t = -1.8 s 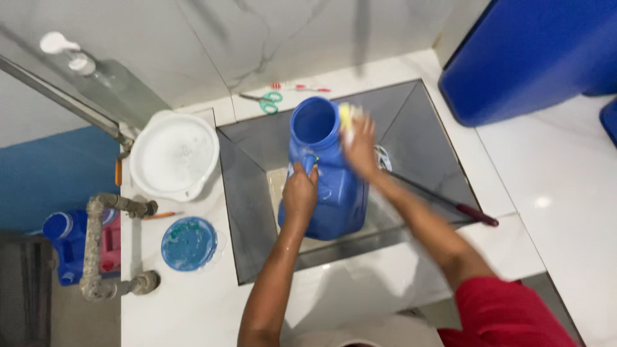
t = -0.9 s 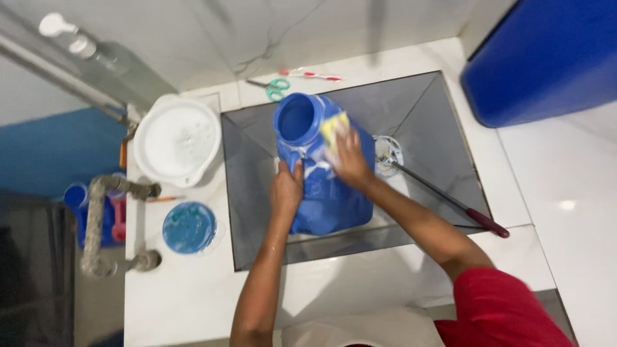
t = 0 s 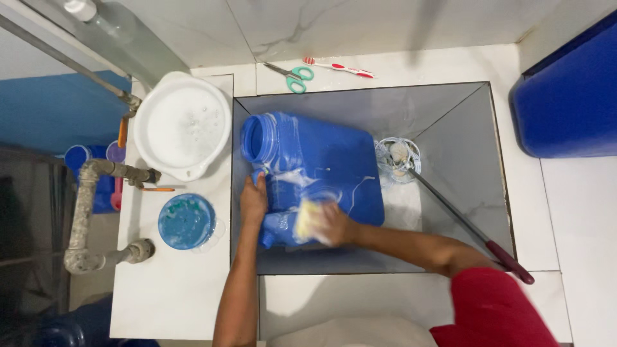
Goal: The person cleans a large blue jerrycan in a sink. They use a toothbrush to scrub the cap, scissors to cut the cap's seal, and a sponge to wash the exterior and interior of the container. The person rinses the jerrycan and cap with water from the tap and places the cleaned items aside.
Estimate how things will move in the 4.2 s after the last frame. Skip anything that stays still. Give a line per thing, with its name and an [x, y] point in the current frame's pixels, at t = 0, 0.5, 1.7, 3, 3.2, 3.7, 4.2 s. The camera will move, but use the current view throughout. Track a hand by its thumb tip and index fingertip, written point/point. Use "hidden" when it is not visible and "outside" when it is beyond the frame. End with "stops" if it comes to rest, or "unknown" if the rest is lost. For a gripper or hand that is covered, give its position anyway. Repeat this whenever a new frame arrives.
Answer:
large blue jerrycan: [313, 178] [312, 179] [351, 192] [334, 198] [334, 196] [332, 186] [331, 174]
yellow sponge: [309, 218] [310, 146] [387, 134] [345, 130] [376, 126] [393, 144] [368, 164]
left hand: [260, 171]/[254, 178] [262, 170]/[252, 175] [316, 187]/[302, 182] [318, 165]/[311, 144] [318, 173]/[309, 152] [307, 159]/[297, 143] [295, 142]/[283, 130]
right hand: [322, 191]/[317, 182] [325, 164]/[327, 144] [383, 115]/[380, 111] [343, 130]/[356, 114] [359, 127]/[361, 118] [372, 144]/[372, 138] [361, 172]/[373, 158]

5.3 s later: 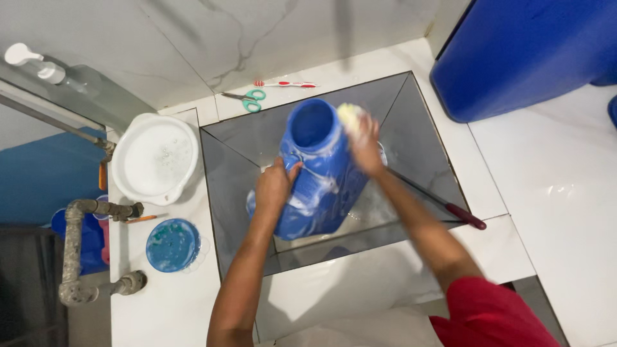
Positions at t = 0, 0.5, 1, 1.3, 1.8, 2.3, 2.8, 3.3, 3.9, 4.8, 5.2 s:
large blue jerrycan: [313, 178] [305, 190] [298, 201] [298, 206] [293, 193] [309, 189] [315, 186] [310, 184] [299, 188] [327, 187] [308, 194]
yellow sponge: [350, 118] [313, 157] [308, 142] [363, 152] [323, 167] [305, 125] [335, 131] [310, 119] [285, 146] [352, 154] [265, 160]
left hand: [304, 165]/[284, 168] [272, 194]/[265, 187] [260, 229]/[251, 219] [256, 215]/[251, 211] [266, 193]/[258, 188] [261, 175]/[248, 172] [130, 172]/[126, 175] [242, 170]/[234, 157] [290, 189]/[277, 183] [323, 189]/[322, 186] [302, 190]/[301, 186]
right hand: [337, 135]/[341, 118] [312, 165]/[317, 146] [316, 155]/[310, 145] [338, 154]/[331, 142] [310, 169]/[323, 153] [329, 132]/[319, 114] [353, 138]/[352, 119] [324, 127]/[324, 107] [264, 125]/[279, 136] [356, 132]/[348, 146] [315, 172]/[320, 158]

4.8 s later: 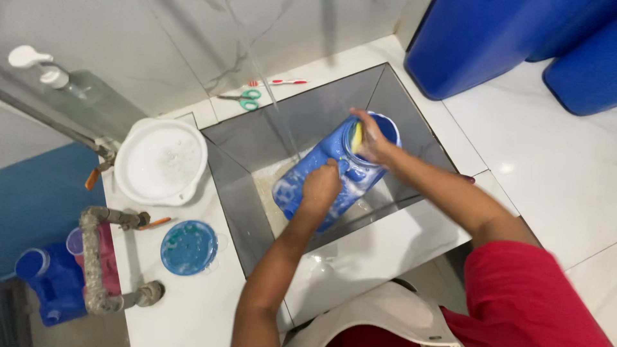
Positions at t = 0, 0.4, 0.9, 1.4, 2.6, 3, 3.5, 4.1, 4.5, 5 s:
large blue jerrycan: [333, 173] [318, 182] [307, 186] [298, 182] [300, 187] [297, 179] [304, 171] [314, 160] [306, 164] [302, 167]
yellow sponge: [358, 137] [280, 148] [157, 166] stops
red and white toothbrush: [278, 82] [278, 82] [278, 82] [278, 82] [278, 82] [278, 82] [278, 82] [278, 82] [271, 86] [315, 91]
left hand: [332, 174]/[330, 172] [312, 179]/[309, 176] [296, 178]/[286, 172] [272, 178]/[258, 181] [267, 184]/[255, 188] [271, 177]/[259, 174] [280, 149]/[269, 145] [296, 137]/[288, 119] [281, 165]/[268, 162] [283, 159]/[272, 163]
right hand: [352, 120]/[345, 134] [323, 159]/[323, 147] [216, 120]/[215, 119] [268, 107]/[270, 111] [266, 113]/[266, 121] [252, 105]/[252, 109] [268, 113]/[265, 119] [274, 117]/[273, 127] [282, 90]/[278, 87] [329, 103]/[317, 90]

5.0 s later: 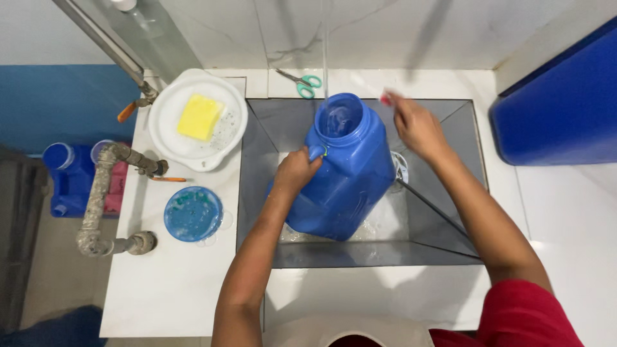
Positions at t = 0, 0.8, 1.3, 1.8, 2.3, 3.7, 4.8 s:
large blue jerrycan: [335, 172] [371, 158] [349, 168] [337, 177] [326, 181] [355, 167] [335, 181]
red and white toothbrush: [384, 99] [419, 155] [421, 157] [368, 75] stops
left hand: [320, 156]/[308, 154] [372, 155]/[366, 147] [334, 160]/[324, 155] [313, 167]/[300, 165] [298, 172]/[289, 177] [345, 138]/[347, 118] [308, 163]/[296, 157]
right hand: [394, 118]/[387, 99] [412, 192]/[408, 159] [421, 166]/[406, 144] [333, 98]/[329, 100] [316, 98]/[312, 102] [321, 100]/[316, 102] [324, 104]/[318, 107]

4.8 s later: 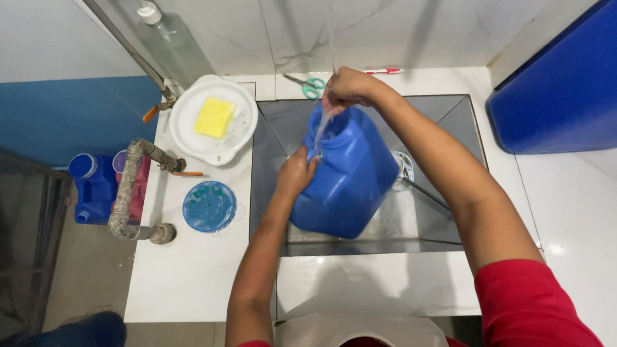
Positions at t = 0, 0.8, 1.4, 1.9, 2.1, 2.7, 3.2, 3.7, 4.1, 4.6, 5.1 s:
large blue jerrycan: [344, 173] [347, 171] [311, 132] [277, 172] [255, 135] [274, 171] [243, 160] [315, 151] [402, 151] [426, 116] [355, 169]
left hand: [318, 158]/[306, 152] [328, 147]/[331, 162] [270, 216]/[284, 213] [204, 246]/[220, 238] [191, 233]/[207, 229] [216, 273]/[212, 249] [176, 259]/[197, 247] [162, 233]/[188, 212] [342, 134]/[320, 76] [433, 76]/[411, 11] [341, 160]/[326, 143]
right hand: [331, 100]/[326, 103] [334, 150]/[327, 125] [301, 29]/outside [306, 30]/[318, 19] [297, 19]/[311, 8] [300, 36]/[315, 27] [291, 31]/[309, 22] [385, 79]/[390, 52] [432, 131]/[435, 113] [474, 123]/[489, 106] [351, 145]/[352, 113]

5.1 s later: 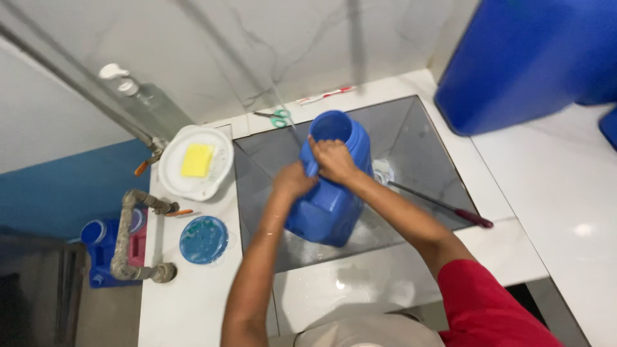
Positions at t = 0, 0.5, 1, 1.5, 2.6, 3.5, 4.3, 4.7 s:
large blue jerrycan: [330, 183] [312, 190] [316, 186] [336, 169] [291, 171] [240, 175] [251, 194] [250, 194]
left hand: [314, 177]/[299, 165] [295, 189]/[287, 188] [299, 180]/[287, 176] [329, 148]/[323, 133] [255, 212]/[265, 210] [183, 287]/[211, 263] [176, 303]/[205, 282] [176, 300]/[205, 285]
right hand: [322, 162]/[316, 134] [291, 120]/[292, 124] [292, 122]/[292, 131] [292, 124]/[288, 126] [270, 137]/[259, 108] [241, 44]/[249, 32] [236, 69]/[243, 52] [236, 79]/[248, 67]

